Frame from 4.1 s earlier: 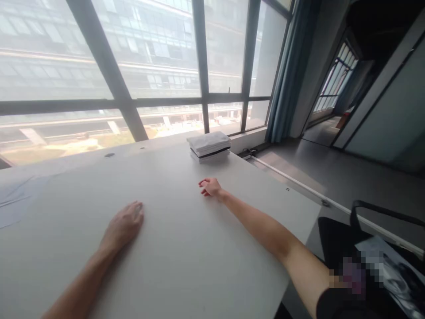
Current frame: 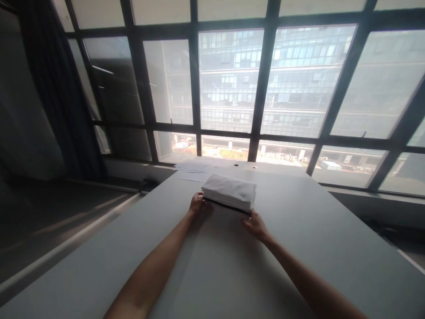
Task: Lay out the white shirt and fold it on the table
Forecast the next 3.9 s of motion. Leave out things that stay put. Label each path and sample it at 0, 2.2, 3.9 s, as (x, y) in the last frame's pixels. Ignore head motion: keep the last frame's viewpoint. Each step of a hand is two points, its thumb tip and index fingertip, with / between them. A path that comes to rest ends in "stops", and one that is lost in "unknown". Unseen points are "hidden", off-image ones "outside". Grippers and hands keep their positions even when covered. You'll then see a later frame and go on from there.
white trousers: (227, 198) (247, 198) (247, 198)
navy trousers: (226, 206) (257, 199) (257, 199)
right hand: (244, 220)/(242, 213) (265, 209)/(262, 208) (265, 209)/(263, 208)

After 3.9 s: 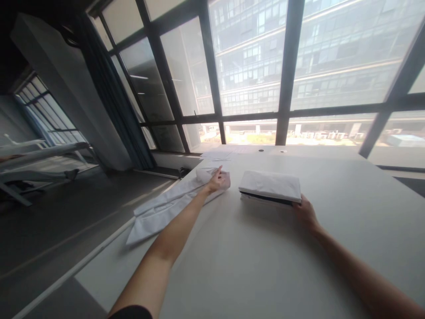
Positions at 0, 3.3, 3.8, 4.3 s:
white trousers: (270, 185) (270, 185) (174, 199) (178, 198)

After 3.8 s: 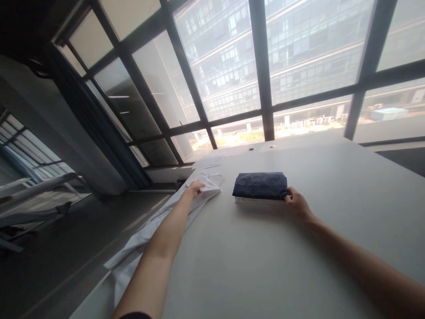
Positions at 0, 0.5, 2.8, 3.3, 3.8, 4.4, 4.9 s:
white trousers: (166, 220) (172, 216) (171, 242) stops
navy trousers: (260, 185) (260, 185) hidden (173, 188) (181, 201) stops
white trousers: (260, 201) (260, 201) (260, 201) (260, 201) (260, 201) (205, 177) (168, 161)
left hand: (207, 180)/(205, 176) (207, 199)/(205, 191) unknown
right hand: (285, 196)/(283, 195) (286, 196)/(283, 195) (286, 193)/(283, 189) (285, 193)/(282, 189) (286, 192)/(283, 188) (291, 186)/(289, 184) (288, 189)/(286, 186)

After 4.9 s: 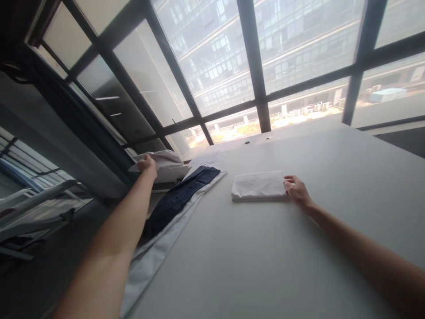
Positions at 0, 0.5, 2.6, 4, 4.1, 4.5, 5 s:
white trousers: (159, 161) (164, 171) (102, 259) stops
white shirt: (258, 186) (258, 186) (258, 186) (171, 202) stops
left hand: (147, 155)/(152, 159) (141, 155)/(151, 153) (210, 187)/(206, 180) (148, 219)/(142, 214) (137, 226)/(128, 218) (211, 196)/(216, 191) (255, 202)/(255, 194)

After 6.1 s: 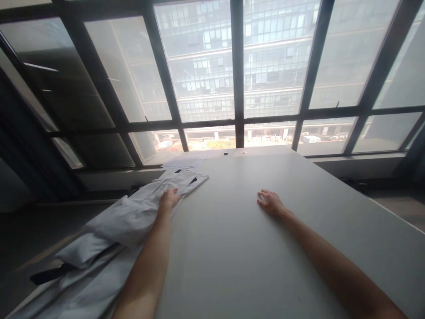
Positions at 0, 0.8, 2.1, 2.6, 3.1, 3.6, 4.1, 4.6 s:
white shirt: (139, 211) (136, 214) (240, 199) (241, 200) (257, 191) (256, 191) (253, 209) (256, 209)
left hand: (180, 196)/(177, 190) (172, 184)/(173, 185) (227, 194)/(225, 191) (215, 199)/(213, 196) (233, 201)/(232, 190) (229, 190)/(228, 185) (233, 194)/(235, 192) (245, 207)/(247, 199)
right hand: (259, 201)/(258, 194) (260, 200)/(257, 194) (263, 192)/(264, 191) (252, 196)/(256, 205) (277, 185)/(275, 189) (272, 193)/(272, 192) (266, 188)/(265, 191) (257, 201)/(256, 195)

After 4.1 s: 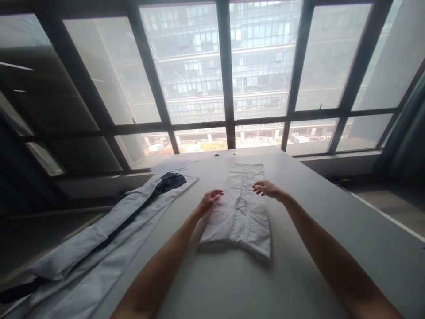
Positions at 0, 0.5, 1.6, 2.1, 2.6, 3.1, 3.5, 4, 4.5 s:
white shirt: (240, 208) (244, 208) (255, 210) (253, 210) (248, 211) (239, 209) (242, 209) (242, 206) (243, 206)
left hand: (222, 194)/(224, 192) (234, 206)/(236, 199) (236, 209)/(236, 202) (235, 206)/(233, 199) (217, 195)/(224, 191) (203, 196)/(206, 191) (219, 203)/(220, 194) (223, 204)/(223, 193) (224, 205)/(224, 198)
right hand: (254, 187)/(252, 190) (246, 200)/(245, 194) (279, 190)/(281, 192) (262, 194)/(262, 189) (254, 201)/(254, 195) (254, 202)/(254, 195) (253, 201)/(254, 195) (256, 197)/(255, 192) (259, 197)/(258, 193)

